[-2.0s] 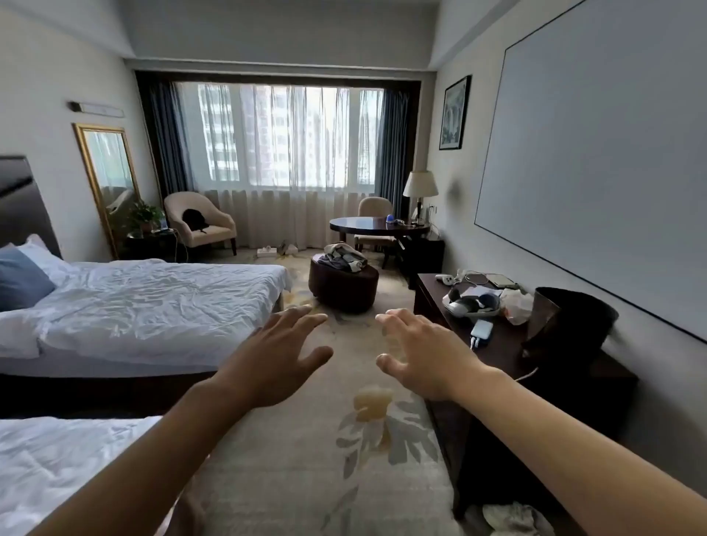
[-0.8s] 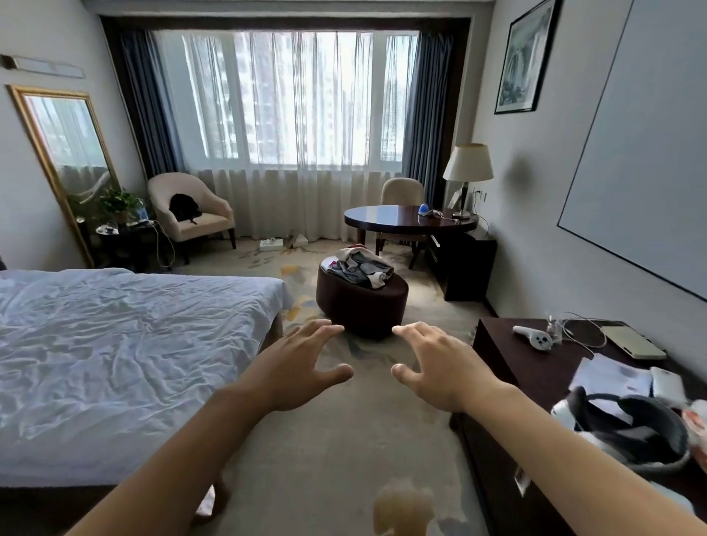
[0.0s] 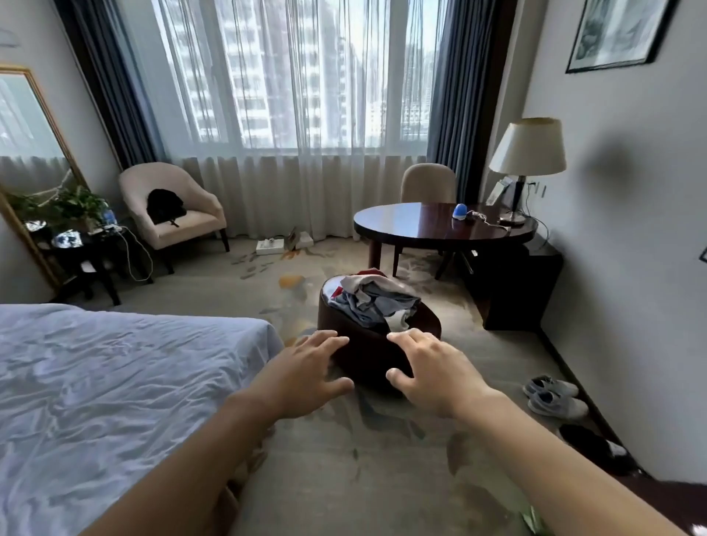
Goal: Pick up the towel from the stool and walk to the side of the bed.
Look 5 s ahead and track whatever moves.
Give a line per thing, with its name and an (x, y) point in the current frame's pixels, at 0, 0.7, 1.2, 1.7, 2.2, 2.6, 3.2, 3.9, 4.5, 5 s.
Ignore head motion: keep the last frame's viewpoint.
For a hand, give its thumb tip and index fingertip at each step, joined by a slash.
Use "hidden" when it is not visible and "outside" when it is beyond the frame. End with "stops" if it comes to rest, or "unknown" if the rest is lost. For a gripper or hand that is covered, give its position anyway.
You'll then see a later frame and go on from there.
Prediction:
red, grey and blue striped towel: (372, 301) (372, 301) (372, 301) (372, 301) (370, 300) (369, 290) (367, 274) (366, 274) (361, 276) (348, 263)
left hand: (354, 380)/(349, 334) (350, 248)/(350, 234) (354, 246)/(355, 238) (361, 266)/(363, 261) (359, 288)/(363, 283) (361, 276)/(365, 273) (365, 260)/(365, 261) (366, 259)/(365, 251) (351, 253)/(354, 247) (336, 254)/(336, 244)
right hand: (387, 367)/(388, 328) (371, 252)/(374, 241) (376, 249)/(379, 244) (372, 264)/(375, 259) (377, 288)/(371, 278) (371, 285)/(371, 268) (360, 258)/(363, 254) (362, 261)/(361, 260) (368, 269)/(366, 266) unknown

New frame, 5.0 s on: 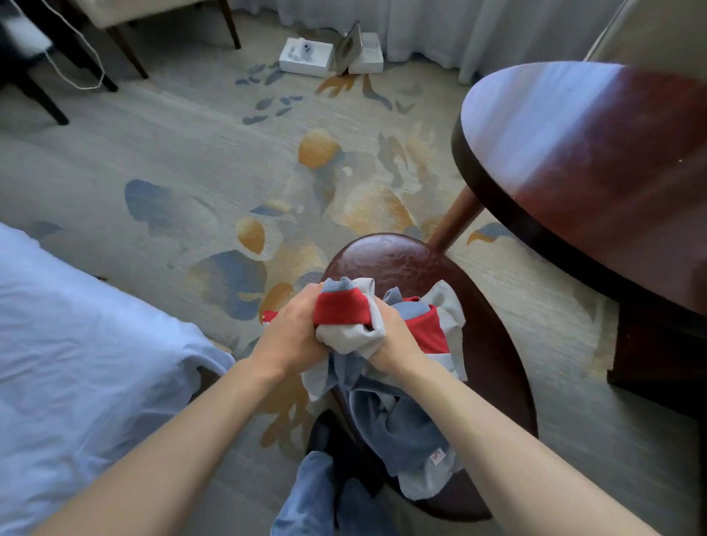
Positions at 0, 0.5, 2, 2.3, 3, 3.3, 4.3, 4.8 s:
red, grey and blue striped towel: (365, 359) (234, 397) outside outside outside outside outside outside
left hand: (335, 330)/(341, 300) (145, 404)/(130, 367) outside outside outside outside outside unknown

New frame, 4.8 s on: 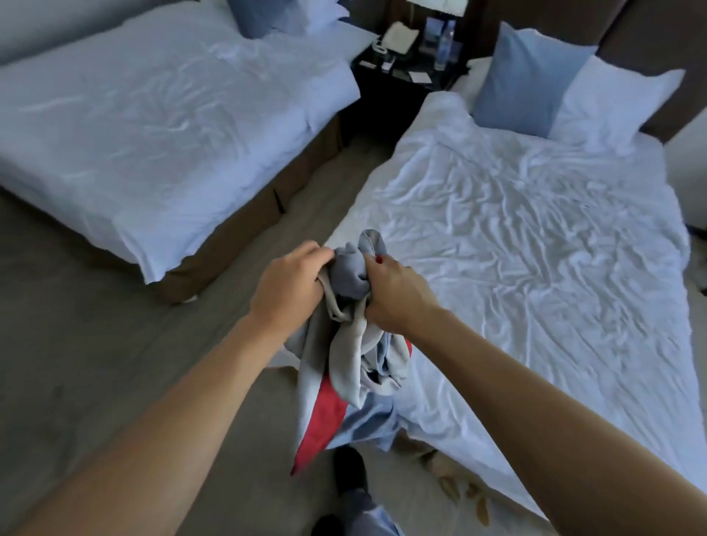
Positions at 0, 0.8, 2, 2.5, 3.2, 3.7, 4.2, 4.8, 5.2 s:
red, grey and blue striped towel: (348, 343) (118, 146) outside outside (73, 120) (91, 144) (88, 108) (68, 86) (45, 69)
left hand: (320, 267)/(328, 265) (72, 91)/(82, 86) outside outside (64, 98)/(73, 104) (89, 115)/(94, 109) (85, 84)/(82, 84) (76, 62)/(86, 61) (74, 51)/(96, 45)
right hand: (371, 297)/(361, 264) (132, 110)/(123, 90) (17, 7)/outside outside (80, 123)/(98, 108) (104, 152)/(130, 146) (108, 108)/(118, 101) (94, 90)/(109, 77) (76, 64)/(99, 54)

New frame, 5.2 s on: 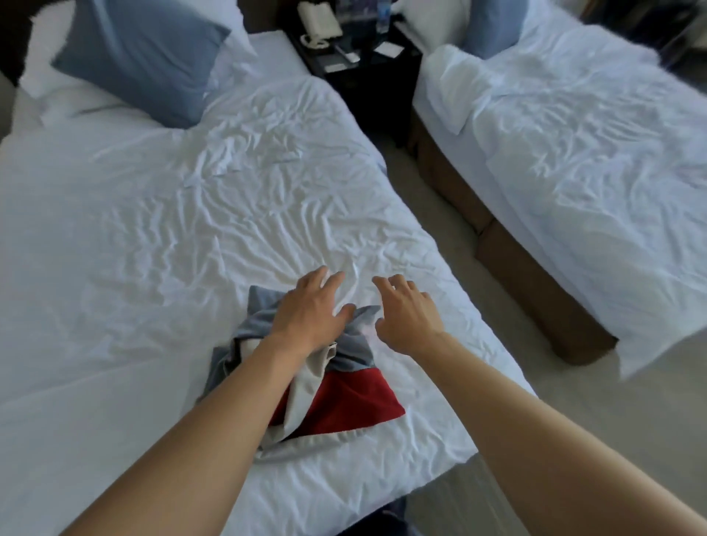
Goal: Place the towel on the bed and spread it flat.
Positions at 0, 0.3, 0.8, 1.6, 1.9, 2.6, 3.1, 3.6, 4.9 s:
left hand: (352, 303)/(340, 268) (517, 298)/(506, 261) outside outside outside outside outside outside outside
right hand: (383, 313)/(376, 273) (550, 329)/(556, 288) outside outside outside outside outside outside outside

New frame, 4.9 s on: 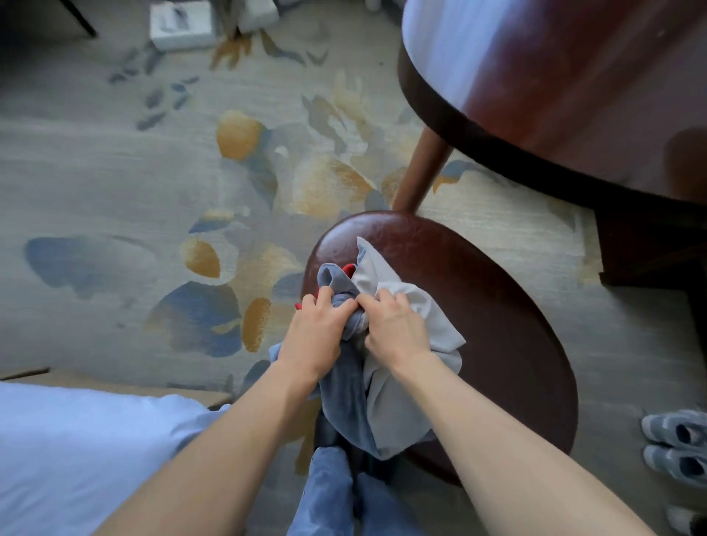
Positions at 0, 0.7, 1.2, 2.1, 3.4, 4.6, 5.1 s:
red, grey and blue striped towel: (370, 354) outside outside outside outside outside outside
left hand: (329, 328)/(353, 298) outside unknown
right hand: (377, 322)/(362, 302) outside unknown

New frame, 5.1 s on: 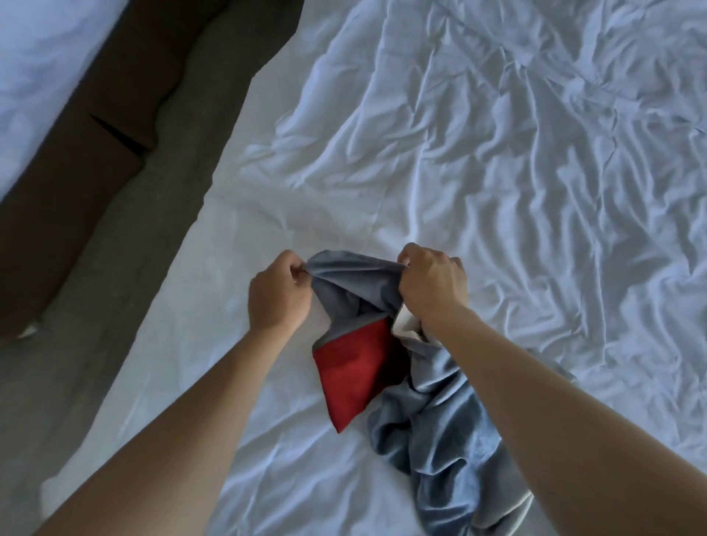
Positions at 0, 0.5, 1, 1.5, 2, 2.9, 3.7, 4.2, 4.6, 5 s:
red, grey and blue striped towel: (420, 398) (395, 397) (378, 376) (325, 343) (283, 337) (263, 331) (351, 358) (422, 419) (454, 432) (457, 436)
left hand: (300, 269)/(300, 279) (312, 273)/(310, 279) (296, 281)/(286, 289) (220, 289)/(205, 297) (187, 311)/(169, 315) (113, 333)/(105, 335) (424, 345)/(439, 333) (439, 347)/(441, 343) (462, 336)/(466, 341) (469, 351)/(478, 356)
right hand: (423, 271)/(403, 261) (330, 254)/(328, 256) (308, 262)/(307, 262) (233, 264)/(231, 258) (183, 274)/(189, 273) (189, 250)/(180, 248) (451, 372)/(452, 351) (498, 398)/(510, 398) (513, 389)/(521, 396) (502, 390)/(508, 393)

